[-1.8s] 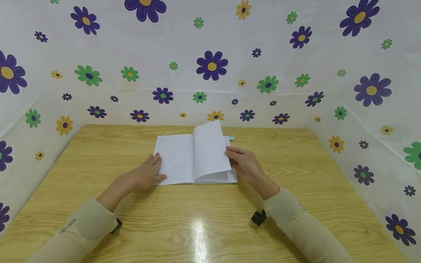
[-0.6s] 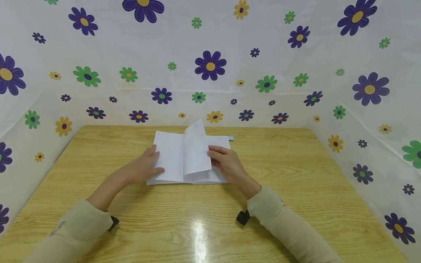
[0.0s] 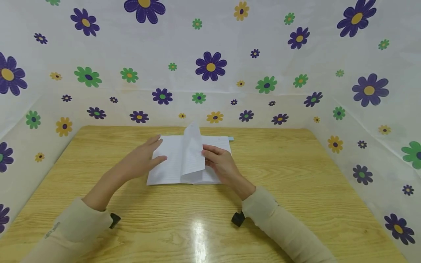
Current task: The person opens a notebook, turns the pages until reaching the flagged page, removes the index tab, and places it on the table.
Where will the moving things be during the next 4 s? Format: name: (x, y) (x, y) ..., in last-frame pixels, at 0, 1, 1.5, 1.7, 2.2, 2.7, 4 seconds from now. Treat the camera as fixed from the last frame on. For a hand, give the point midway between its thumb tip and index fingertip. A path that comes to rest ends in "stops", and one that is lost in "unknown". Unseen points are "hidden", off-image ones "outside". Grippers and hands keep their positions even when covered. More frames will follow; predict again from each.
left hand: (167, 148) (191, 139) (194, 140) (191, 141) (174, 148) (167, 158) (168, 167)
right hand: (203, 149) (196, 147) (194, 147) (195, 147) (209, 149) (221, 154) unknown

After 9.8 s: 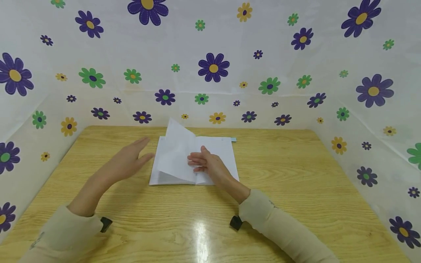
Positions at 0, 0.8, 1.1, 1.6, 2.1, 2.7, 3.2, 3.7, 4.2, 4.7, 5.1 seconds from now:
left hand: (155, 147) (173, 166) (171, 169) stops
right hand: (197, 150) (193, 154) (198, 152) (221, 156) (226, 166) unknown

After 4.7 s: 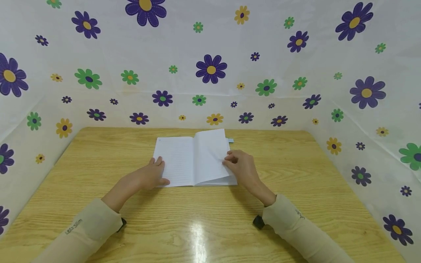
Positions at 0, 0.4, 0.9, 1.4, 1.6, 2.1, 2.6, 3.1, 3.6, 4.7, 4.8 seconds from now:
right hand: (225, 161) (229, 151) (227, 153) (225, 153) (221, 154) (211, 153) (204, 154) (201, 153) (199, 154) (193, 156) (193, 157)

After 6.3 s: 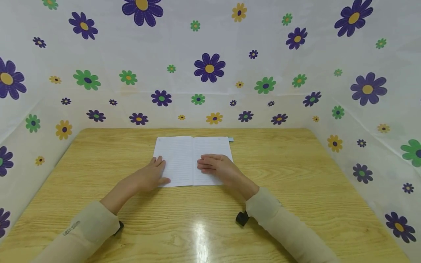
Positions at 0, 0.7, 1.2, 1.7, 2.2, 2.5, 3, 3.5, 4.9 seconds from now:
right hand: (204, 158) (224, 169) (226, 168) (226, 168) (225, 168) (225, 165) (229, 160) (230, 157) (209, 154)

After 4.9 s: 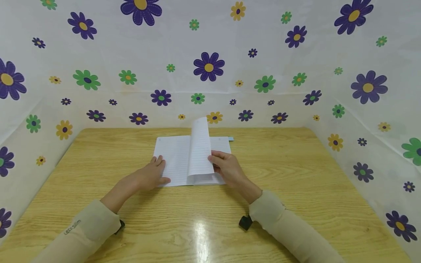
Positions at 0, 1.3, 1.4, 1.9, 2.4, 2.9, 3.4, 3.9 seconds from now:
left hand: (170, 169) (161, 152) (157, 148) (167, 152) (173, 165) (172, 169) unknown
right hand: (209, 154) (200, 151) (198, 152) (193, 158) (191, 161) (203, 158) (224, 154) (226, 164)

